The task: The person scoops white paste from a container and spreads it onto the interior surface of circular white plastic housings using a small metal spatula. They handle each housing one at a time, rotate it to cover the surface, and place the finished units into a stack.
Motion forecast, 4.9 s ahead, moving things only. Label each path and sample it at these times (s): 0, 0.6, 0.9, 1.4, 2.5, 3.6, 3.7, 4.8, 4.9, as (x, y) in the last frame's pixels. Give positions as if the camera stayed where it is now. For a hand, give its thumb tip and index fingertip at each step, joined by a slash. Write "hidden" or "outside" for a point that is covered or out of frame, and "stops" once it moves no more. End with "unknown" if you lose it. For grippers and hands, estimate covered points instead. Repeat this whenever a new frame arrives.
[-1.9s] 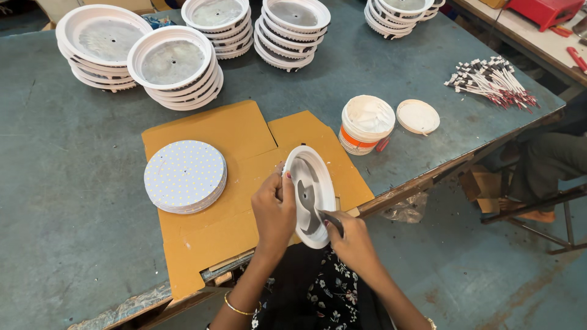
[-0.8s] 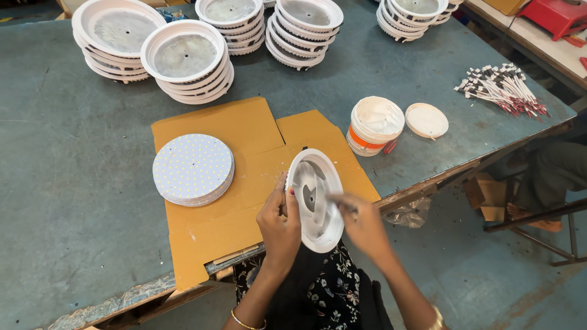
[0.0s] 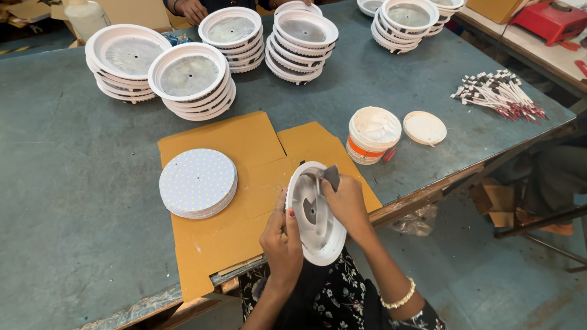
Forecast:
small metal spatula: (329, 177) (314, 242) (302, 196) (329, 212) (326, 236) (333, 236) (328, 240) (345, 206) (341, 196)
round white plastic housing: (316, 213) (311, 207) (311, 203) (308, 203) (311, 206) (316, 205) (315, 207) (296, 212) (291, 209)
left hand: (291, 211)/(287, 193) (281, 196)/(282, 183) (280, 187)/(285, 190) (275, 188)/(282, 200) (280, 196)/(281, 187) (292, 213)/(294, 205) (292, 213)/(295, 220) (263, 210)/(264, 201) (256, 204)/(265, 195)
right hand: (322, 181)/(327, 184) (324, 238)/(298, 223) (309, 206)/(294, 191) (334, 216)/(314, 206) (333, 234)/(317, 223) (332, 238)/(328, 231) (328, 238)/(325, 233) (354, 210)/(350, 201) (349, 199)/(347, 191)

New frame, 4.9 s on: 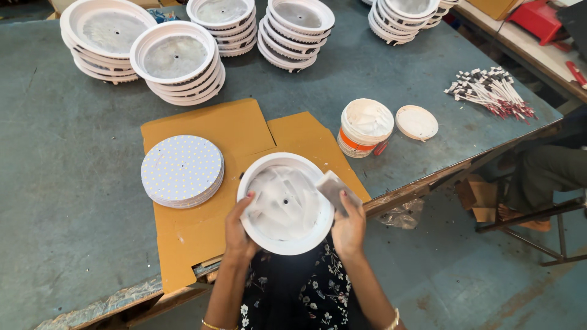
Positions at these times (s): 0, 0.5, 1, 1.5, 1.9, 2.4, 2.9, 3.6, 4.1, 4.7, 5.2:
small metal spatula: (338, 192) (387, 107) (367, 110) (380, 107) (358, 123) (271, 183) (280, 169) (260, 175) (287, 227) (285, 212) (280, 219)
round white plastic housing: (285, 203) (273, 191) (270, 191) (270, 192) (266, 196) stops
left hand: (249, 196)/(259, 187) (238, 196)/(246, 185) (236, 196)/(247, 183) (235, 196)/(248, 184) (228, 194)/(238, 183) (228, 199)/(230, 196) (230, 201)/(228, 182) (228, 201)/(227, 182) (225, 201)/(229, 185) (224, 198)/(227, 182) (227, 195)/(228, 183)
right hand: (345, 195)/(343, 187) (387, 112)/(380, 102) (371, 122)/(368, 100) (376, 112)/(383, 99) (361, 126)/(362, 114) (284, 204)/(268, 182) (274, 170)/(278, 173) (259, 185)/(248, 175) (302, 225)/(274, 219) (290, 213)/(281, 201) (286, 220)/(274, 209)

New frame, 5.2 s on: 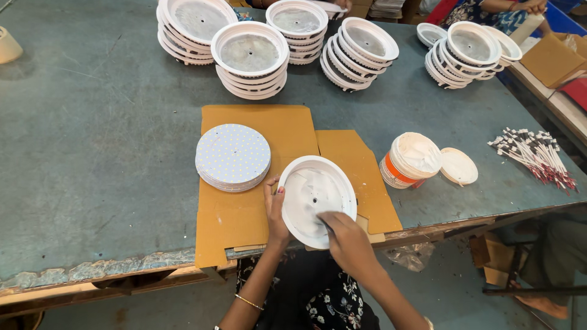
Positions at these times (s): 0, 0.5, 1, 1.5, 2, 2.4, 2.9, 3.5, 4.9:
small metal spatula: (326, 224) (421, 155) (425, 147) (450, 147) (422, 151) (423, 149) (436, 150) (431, 154) (352, 186)
round LED board: (233, 152) (233, 152) (236, 152) (224, 146) (248, 188) (327, 249) (348, 296) (356, 307) (343, 183)
left hand: (281, 189)/(282, 178) (278, 159)/(241, 121) (276, 173)/(248, 125) (257, 142)/(224, 110) (203, 172)/(241, 155) (286, 215)/(332, 212) (306, 238)/(347, 238) (311, 230)/(348, 229) (314, 173)/(342, 165)
right hand: (331, 226)/(322, 213) (418, 160)/(422, 150) (423, 156)/(425, 136) (446, 149)/(459, 136) (425, 158)/(425, 139) (424, 152)/(432, 138) (435, 153)/(443, 142) (433, 160)/(424, 149) (356, 207)/(348, 182)

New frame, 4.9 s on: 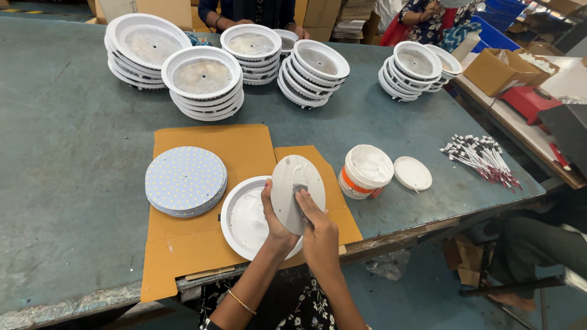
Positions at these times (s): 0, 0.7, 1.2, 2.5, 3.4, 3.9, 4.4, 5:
small metal spatula: (302, 197) (367, 161) (382, 152) (340, 183) (322, 210) (314, 221) (340, 201) (345, 228)
round LED board: (298, 194) (299, 197) (305, 196) (313, 203) (317, 205) (312, 209) (316, 212) (309, 207)
left hand: (264, 187)/(293, 177) (264, 185)/(302, 172) (271, 183)/(305, 171) (297, 196)/(313, 186) (301, 185)/(325, 188) (290, 183)/(316, 184) (287, 185)/(320, 186) (285, 188)/(312, 186)
right hand: (308, 218)/(297, 193) (373, 165)/(365, 161) (385, 151)/(379, 146) (343, 178)/(339, 179) (329, 215)/(321, 201) (323, 223)/(312, 211) (343, 203)/(333, 191) (341, 230)/(335, 216)

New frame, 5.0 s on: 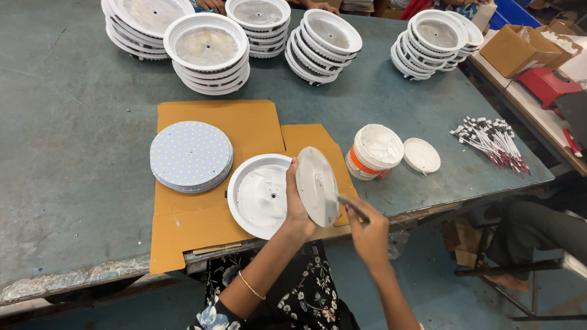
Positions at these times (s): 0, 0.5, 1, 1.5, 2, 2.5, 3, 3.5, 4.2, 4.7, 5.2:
small metal spatula: (352, 208) (339, 204) (337, 183) (348, 173) (336, 204) (341, 203) (332, 174) (341, 164) (335, 196) (306, 212) (350, 182)
round LED board: (316, 186) (320, 177) (309, 177) (314, 182) (316, 184) (318, 180) (319, 188) (322, 197) (309, 198) (303, 192) (290, 176)
left hand: (292, 165)/(320, 165) (313, 171)/(317, 150) (293, 169)/(308, 154) (299, 173)/(314, 159) (298, 174)/(314, 165) (307, 177)/(316, 153) (302, 177)/(325, 172) (297, 178)/(328, 170) (279, 174)/(313, 164) (266, 175)/(300, 163) (291, 200)/(293, 161)
right hand: (347, 210)/(342, 196) (333, 203)/(333, 198) (331, 181)/(333, 175) (337, 178)/(340, 175) (333, 203)/(329, 192) (336, 201)/(336, 190) (331, 177)/(324, 161) (345, 170)/(335, 154) (342, 201)/(330, 185) (319, 226)/(307, 200) (350, 185)/(348, 175)

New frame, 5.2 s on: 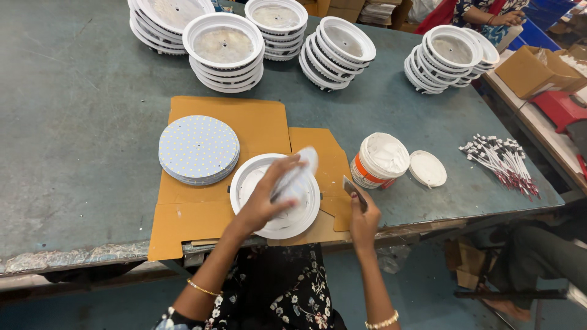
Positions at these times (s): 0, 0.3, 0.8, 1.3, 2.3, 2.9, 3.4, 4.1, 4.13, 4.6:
small metal spatula: (353, 191) (347, 188) (348, 189) (349, 190) (350, 190) (353, 193) (355, 195) (356, 191) (355, 189) (393, 146)
round white plastic housing: (274, 196) (274, 196) (275, 199) (271, 204) outside hidden hidden hidden hidden hidden
round LED board: (293, 179) (279, 197) (273, 200) (268, 206) outside hidden hidden hidden hidden hidden
round white plastic housing: (223, 42) (223, 42) (223, 42) (223, 42) (223, 42) (224, 38) (283, 139) (317, 196) stops
left hand: (293, 203)/(298, 165) (296, 230)/(294, 200) (251, 215)/(236, 201) (237, 215)/(229, 206) outside (216, 52)/(199, 49) (241, 133)/(245, 109) (384, 295)/(411, 267) (405, 328)/(439, 299) outside
right hand: (353, 194)/(352, 184) (348, 191)/(347, 183) (351, 192)/(350, 184) (352, 191)/(352, 186) (352, 187)/(354, 182) (357, 193)/(356, 187) (358, 195)/(355, 189) (360, 198)/(356, 187) (360, 198)/(355, 186) (400, 150)/(393, 143)

